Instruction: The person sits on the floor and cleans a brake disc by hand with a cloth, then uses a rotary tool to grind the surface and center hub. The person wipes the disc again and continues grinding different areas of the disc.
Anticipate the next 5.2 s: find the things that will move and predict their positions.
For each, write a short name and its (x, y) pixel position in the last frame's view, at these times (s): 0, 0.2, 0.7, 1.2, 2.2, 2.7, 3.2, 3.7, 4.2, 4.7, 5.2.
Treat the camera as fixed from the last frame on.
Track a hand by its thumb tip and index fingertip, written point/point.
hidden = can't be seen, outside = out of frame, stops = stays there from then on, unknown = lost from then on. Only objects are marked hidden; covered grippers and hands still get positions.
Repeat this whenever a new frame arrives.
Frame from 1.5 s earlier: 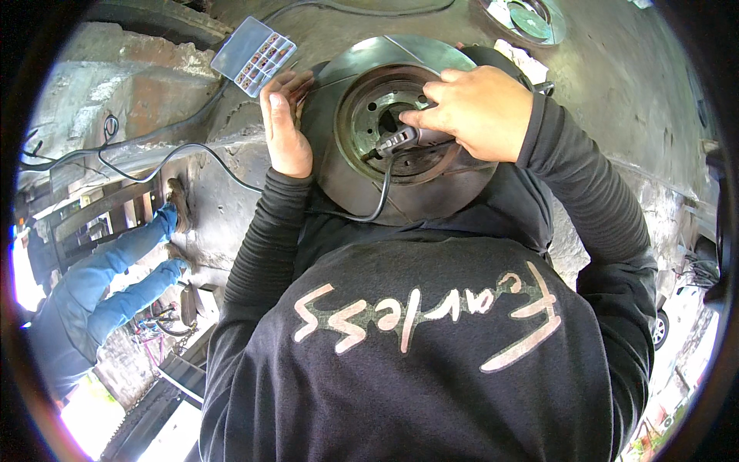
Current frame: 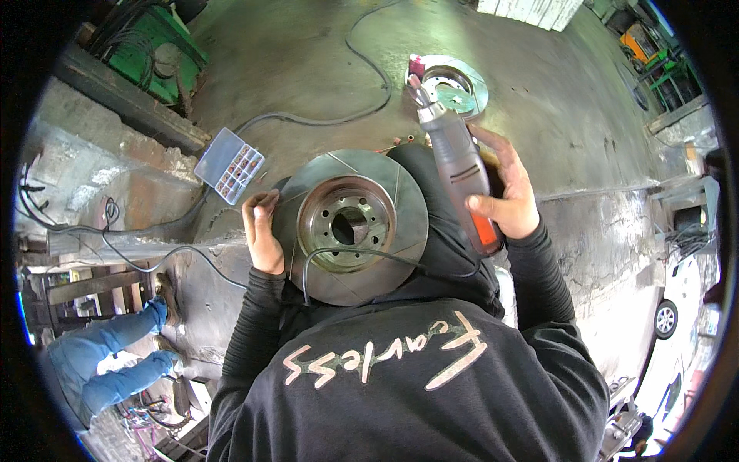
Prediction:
gray and orange corded rotary tool: (460, 173) (443, 189) (386, 266) (390, 266) (384, 240) (390, 239) (389, 245) (392, 234) (413, 233) (412, 245) (409, 245)
left hand: (261, 205)/(266, 191) (290, 199)/(285, 182) (327, 250)/(329, 216) (328, 253)/(324, 231) (317, 218)/(326, 197) (364, 245)/(359, 202) (362, 247)/(362, 209) (364, 245)/(369, 198) (418, 244)/(417, 200) (437, 276)/(431, 224) (433, 276)/(431, 229)
right hand: (466, 203)/(472, 128) (453, 236)/(453, 149) (424, 308)/(405, 229) (430, 309)/(408, 235) (428, 287)/(399, 210) (415, 274)/(373, 195) (404, 286)/(390, 217) (406, 280)/(397, 204) (395, 197)/(388, 159) (363, 221)/(364, 212) (360, 211)/(355, 204)

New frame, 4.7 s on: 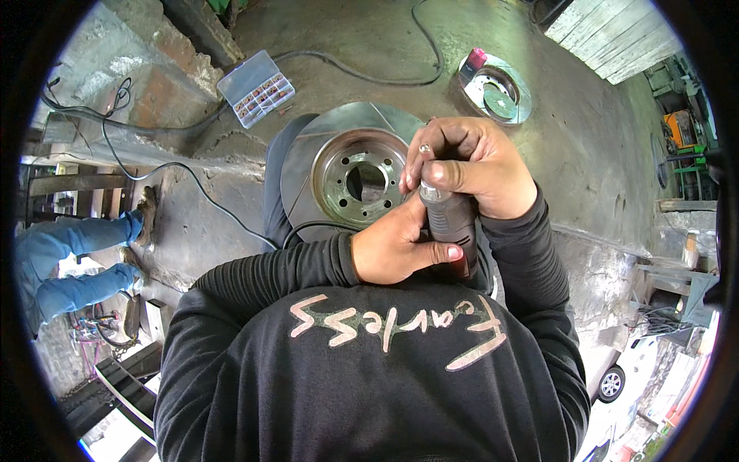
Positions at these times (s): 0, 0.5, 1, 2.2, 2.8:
right hand: (425, 173)/(419, 166) (426, 161)/(413, 155) (429, 144)/(401, 143) (422, 156)/(408, 156) (430, 157)/(400, 142)

